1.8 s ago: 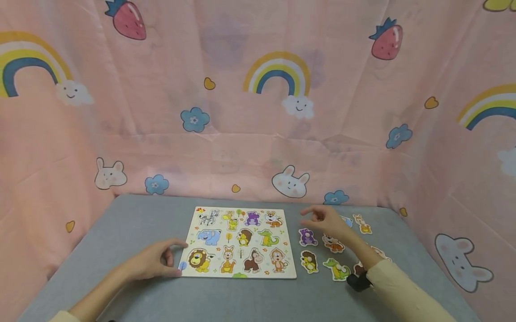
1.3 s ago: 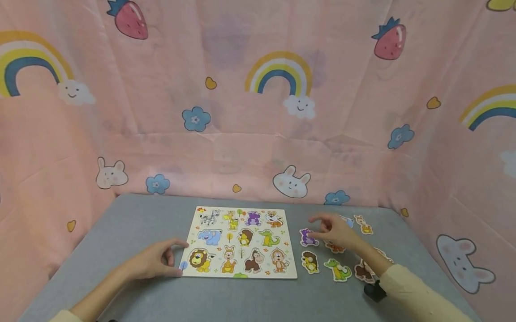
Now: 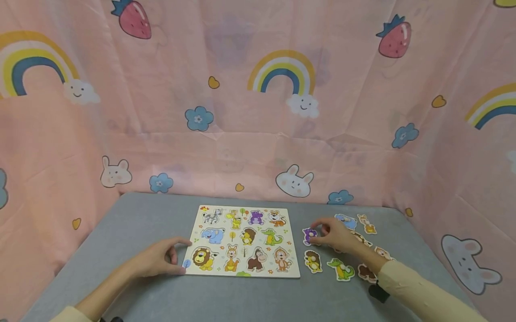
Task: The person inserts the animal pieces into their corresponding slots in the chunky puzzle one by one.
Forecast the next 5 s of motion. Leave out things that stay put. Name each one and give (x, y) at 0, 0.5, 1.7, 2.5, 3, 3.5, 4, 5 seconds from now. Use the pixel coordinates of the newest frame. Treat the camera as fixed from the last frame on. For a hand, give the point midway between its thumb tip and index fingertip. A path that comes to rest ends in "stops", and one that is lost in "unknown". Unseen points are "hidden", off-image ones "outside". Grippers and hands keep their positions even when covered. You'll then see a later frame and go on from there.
purple hippo puzzle piece: (310, 236) (310, 236) (270, 214) (259, 210) (258, 209) (256, 213) stops
right hand: (316, 234) (316, 234) (277, 214) (266, 209) (266, 208) (263, 211) stops

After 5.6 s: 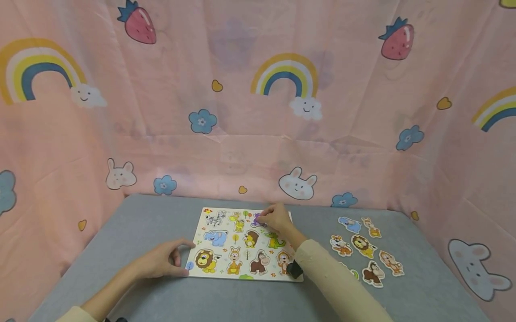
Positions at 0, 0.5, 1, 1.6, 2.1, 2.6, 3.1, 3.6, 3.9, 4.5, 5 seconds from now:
right hand: (266, 218) (266, 217) (266, 217) (279, 204) (293, 204) (313, 205) (327, 212) (340, 224) (344, 233) (350, 238) (348, 242)

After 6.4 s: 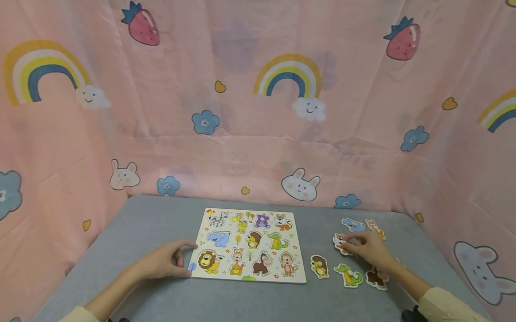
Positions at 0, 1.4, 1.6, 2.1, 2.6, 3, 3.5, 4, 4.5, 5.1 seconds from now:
orange tiger puzzle piece: (343, 243) (315, 228) (312, 225) (301, 219) (289, 215) (282, 216) (281, 216) (287, 218) (282, 221) (283, 221)
right hand: (347, 241) (321, 227) (318, 225) (306, 218) (295, 214) (288, 215) (289, 215) (293, 216) (288, 220) (288, 221)

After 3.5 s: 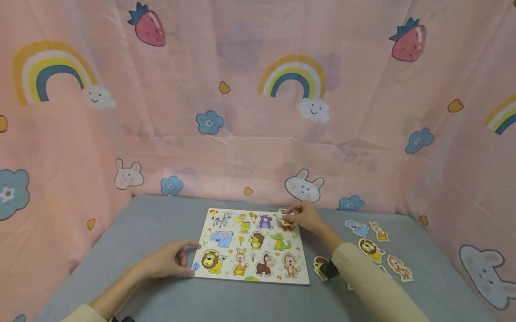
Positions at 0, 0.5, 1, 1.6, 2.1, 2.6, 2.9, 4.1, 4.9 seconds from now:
right hand: (292, 216) (296, 217) (291, 221) (291, 222) (291, 222) (291, 221) (291, 221) (313, 206) (342, 217)

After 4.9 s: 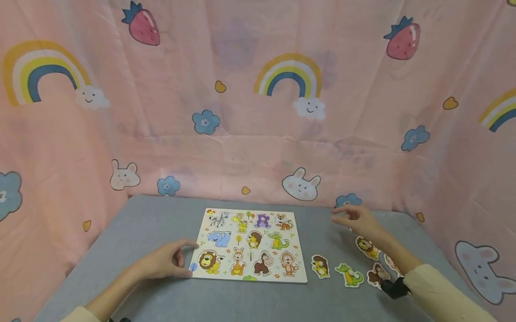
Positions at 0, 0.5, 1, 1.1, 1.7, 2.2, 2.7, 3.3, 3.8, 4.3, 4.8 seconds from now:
right hand: (339, 215) (355, 220) (367, 222) (369, 222) (366, 222) (359, 221) (358, 222) (359, 224) (359, 224) (360, 222) (358, 220)

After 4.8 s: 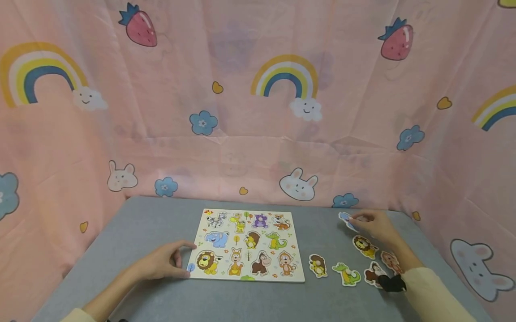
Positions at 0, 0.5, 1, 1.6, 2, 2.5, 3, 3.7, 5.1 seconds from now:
blue elephant puzzle piece: (348, 221) (339, 220) (320, 220) (303, 219) (290, 218) (275, 218) (251, 222) (229, 230) (214, 237)
right hand: (355, 219) (346, 218) (328, 218) (311, 218) (298, 217) (283, 218) (260, 221) (238, 228) (224, 235)

